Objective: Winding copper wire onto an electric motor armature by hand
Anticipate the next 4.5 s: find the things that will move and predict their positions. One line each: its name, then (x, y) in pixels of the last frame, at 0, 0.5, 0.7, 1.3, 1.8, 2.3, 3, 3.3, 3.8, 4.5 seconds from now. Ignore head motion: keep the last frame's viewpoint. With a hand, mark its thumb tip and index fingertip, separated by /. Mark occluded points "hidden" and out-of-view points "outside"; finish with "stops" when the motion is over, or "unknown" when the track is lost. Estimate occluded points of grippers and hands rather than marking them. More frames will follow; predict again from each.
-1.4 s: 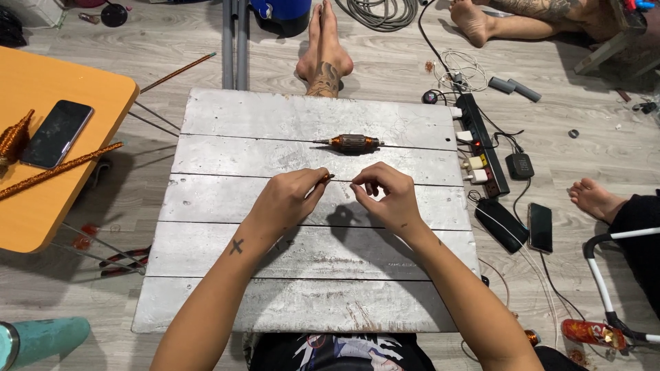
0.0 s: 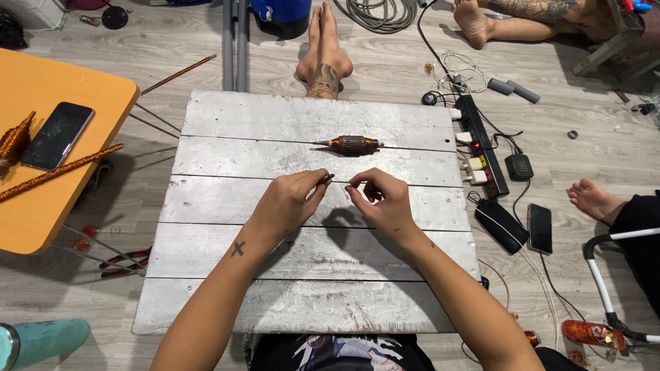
thin metal rod wound with copper wire: (323, 180) (322, 180) (324, 181) (326, 183) (325, 181) (325, 180) (324, 181) (328, 185) (328, 194) (328, 200)
left hand: (324, 184)/(328, 174) (322, 181)/(327, 173) (324, 183)/(329, 175) (327, 185)/(332, 177) (325, 185)/(330, 177) (326, 182)/(330, 176) (325, 184)/(331, 176) (327, 187)/(334, 180) (328, 194)/(337, 188) (331, 204)/(340, 199)

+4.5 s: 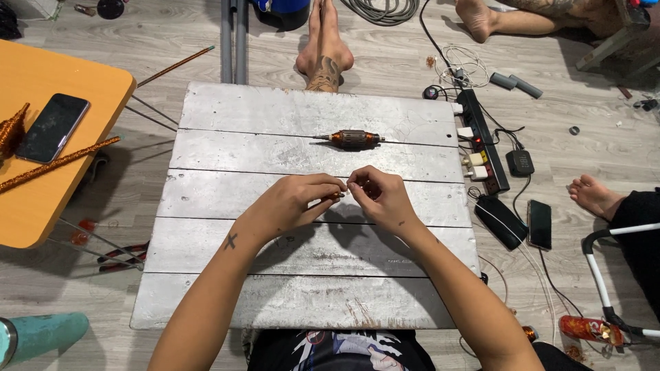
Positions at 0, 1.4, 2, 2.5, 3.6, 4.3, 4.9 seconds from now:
thin metal rod wound with copper wire: (329, 196) (326, 187) (313, 193) (312, 208) (309, 202) stops
left hand: (332, 200)/(341, 195) (327, 190)/(334, 183) (330, 196)/(331, 195) (322, 227)/(321, 218) (335, 202)/(332, 200) stops
right hand: (351, 186)/(350, 184) (349, 185)/(343, 179) (346, 186)/(345, 184) (343, 199)/(341, 195) (350, 199)/(344, 189) (343, 201)/(337, 191) (342, 203)/(339, 199)

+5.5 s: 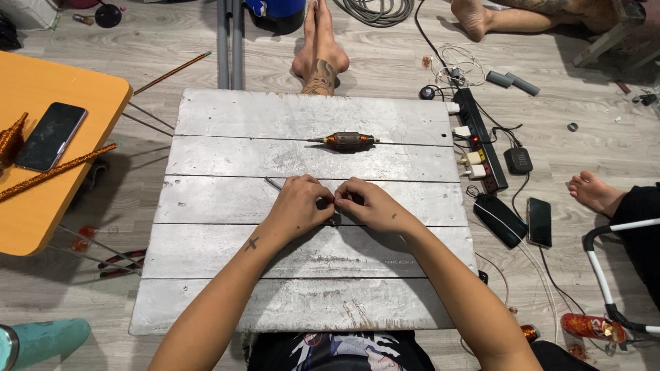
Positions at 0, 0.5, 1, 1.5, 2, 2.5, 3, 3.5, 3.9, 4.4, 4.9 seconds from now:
thin metal rod wound with copper wire: (305, 204) (305, 204) (308, 206) (306, 204) (316, 184) (316, 179) (315, 176) (314, 198) (320, 203) (313, 211) (311, 215)
left hand: (331, 206)/(329, 206) (331, 206)/(329, 206) (313, 219)/(319, 207) (326, 222)/(325, 214) (324, 186)/(327, 177) (324, 180)/(328, 174) (318, 175)/(324, 165) (323, 177)/(327, 168) (328, 178)/(330, 169) (326, 195)/(334, 187) (330, 203)/(336, 191)
right hand: (339, 204)/(339, 206) (341, 200)/(340, 202) (342, 198)/(342, 199) (343, 197)/(342, 196) (345, 189)/(342, 189) (345, 186)/(340, 185) (345, 195)/(341, 170) (344, 195)/(343, 172) (341, 193)/(345, 172) (342, 193)/(341, 178) (338, 200)/(336, 189)

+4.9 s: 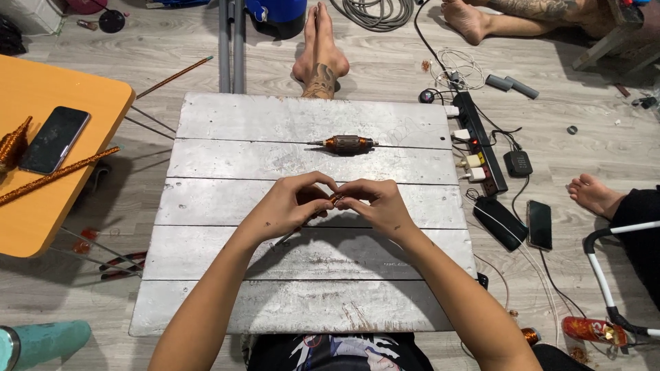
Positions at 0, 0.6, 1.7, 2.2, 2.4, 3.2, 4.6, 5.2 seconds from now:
thin metal rod wound with copper wire: (311, 216) (310, 219) (310, 217) (308, 218) (309, 218) (313, 215) (318, 209) (320, 204)
left hand: (330, 205)/(336, 192) (325, 208)/(329, 206) (325, 201)/(327, 201) (325, 200)/(329, 202) (327, 200)/(330, 202) (325, 197)/(330, 195) (323, 187)/(330, 184) (326, 189)/(331, 186)
right hand: (339, 201)/(336, 191) (345, 196)/(344, 192) (345, 197)/(342, 189) (341, 198)/(338, 200) (341, 198)/(341, 198) (342, 197)/(342, 192) (332, 193)/(336, 191) (344, 184)/(338, 188)

